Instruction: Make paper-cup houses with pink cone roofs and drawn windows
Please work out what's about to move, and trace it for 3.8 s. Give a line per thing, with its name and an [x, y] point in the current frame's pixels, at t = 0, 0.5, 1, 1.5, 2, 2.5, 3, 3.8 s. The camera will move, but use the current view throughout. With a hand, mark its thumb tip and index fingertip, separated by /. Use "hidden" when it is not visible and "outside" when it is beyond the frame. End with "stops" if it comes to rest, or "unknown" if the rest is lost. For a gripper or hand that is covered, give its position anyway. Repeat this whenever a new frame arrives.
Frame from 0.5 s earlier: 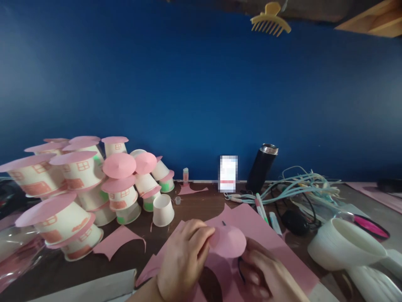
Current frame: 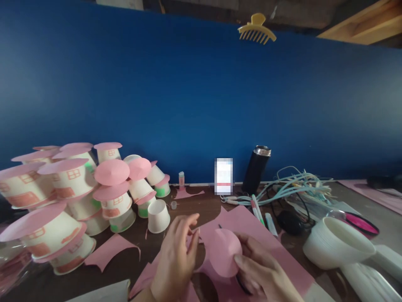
pink paper cone roof: [224, 252] [221, 260] [219, 257] [191, 222] [191, 227] stops
plain white paper cup: [158, 216] [158, 216] [158, 216] [158, 216] [158, 216] [162, 216] [194, 229] [208, 247]
left hand: [196, 229]/[197, 216] [218, 250]/[218, 252] [217, 247]/[217, 248] [191, 220]/[189, 217] [156, 192]/[147, 186] [158, 212]/[154, 195] [188, 233]/[186, 214] [202, 255]/[207, 233]
right hand: [234, 249]/[227, 238] [230, 259]/[224, 239] [227, 257]/[223, 241] [235, 245]/[231, 239] stops

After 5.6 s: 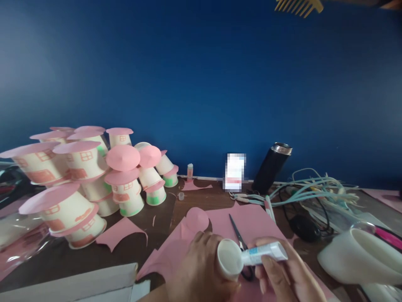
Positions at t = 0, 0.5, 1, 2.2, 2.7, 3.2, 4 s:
white and blue glue tube: hidden [257, 254] [263, 254] [265, 252] [262, 247] stops
left hand: [227, 276]/[230, 252] [231, 274]/[230, 252] [231, 273]/[228, 255] [233, 288]/[229, 251] [231, 283]/[228, 249] [227, 275]/[228, 250] [230, 281]/[231, 254]

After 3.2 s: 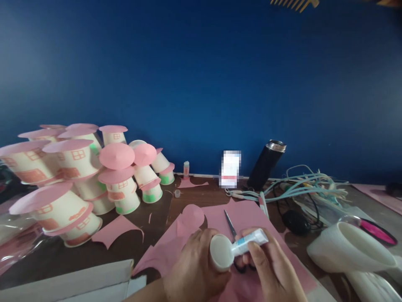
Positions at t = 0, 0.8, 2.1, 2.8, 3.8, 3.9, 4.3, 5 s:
left hand: [220, 268]/[222, 244] [223, 274]/[225, 248] [225, 278]/[223, 248] [221, 270]/[226, 245] [221, 270]/[224, 239] [221, 271]/[224, 238] [234, 296]/[221, 236] [224, 273]/[221, 239]

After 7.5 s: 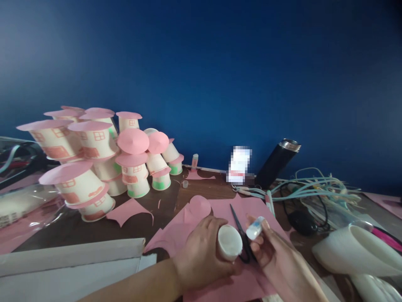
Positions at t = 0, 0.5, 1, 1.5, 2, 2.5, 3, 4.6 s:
white and blue glue tube: [255, 228] [257, 231] [255, 230] [259, 228] [256, 227] [256, 228] [260, 225] [264, 228]
left hand: [234, 268]/[229, 227] [230, 265]/[228, 234] [230, 263]/[228, 233] [229, 260]/[229, 230] [231, 265]/[230, 234] [229, 263]/[230, 236] [232, 266]/[231, 235] [227, 257]/[228, 227]
right hand: [261, 222]/[254, 217] [260, 231]/[254, 213] [257, 232]/[254, 213] [262, 228]/[259, 214] [260, 227]/[255, 220] [259, 229]/[252, 221] [264, 225]/[258, 216] [269, 227]/[263, 215]

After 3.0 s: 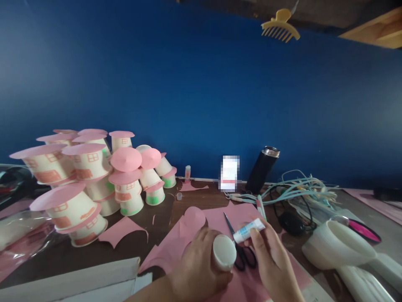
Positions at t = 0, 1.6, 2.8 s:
left hand: [226, 275]/[225, 243] [222, 266]/[221, 236] [221, 263]/[224, 243]
right hand: [252, 229]/[247, 221] [256, 231]/[251, 220] [245, 224]/[241, 227]

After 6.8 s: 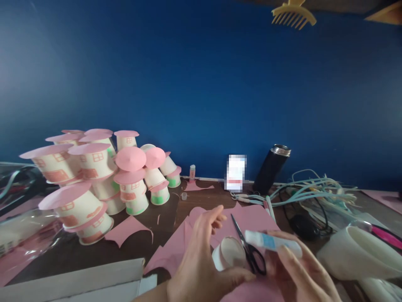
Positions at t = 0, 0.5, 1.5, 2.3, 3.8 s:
white and blue glue tube: [273, 243] [264, 240] [255, 234] [253, 228] [255, 235]
left hand: [246, 275]/[220, 213] [236, 289]/[228, 247] [231, 276]/[229, 247] stops
right hand: [281, 244]/[269, 236] [267, 239]/[260, 234] [255, 233]/[253, 247] [255, 226]/[253, 237] [257, 232]/[253, 229]

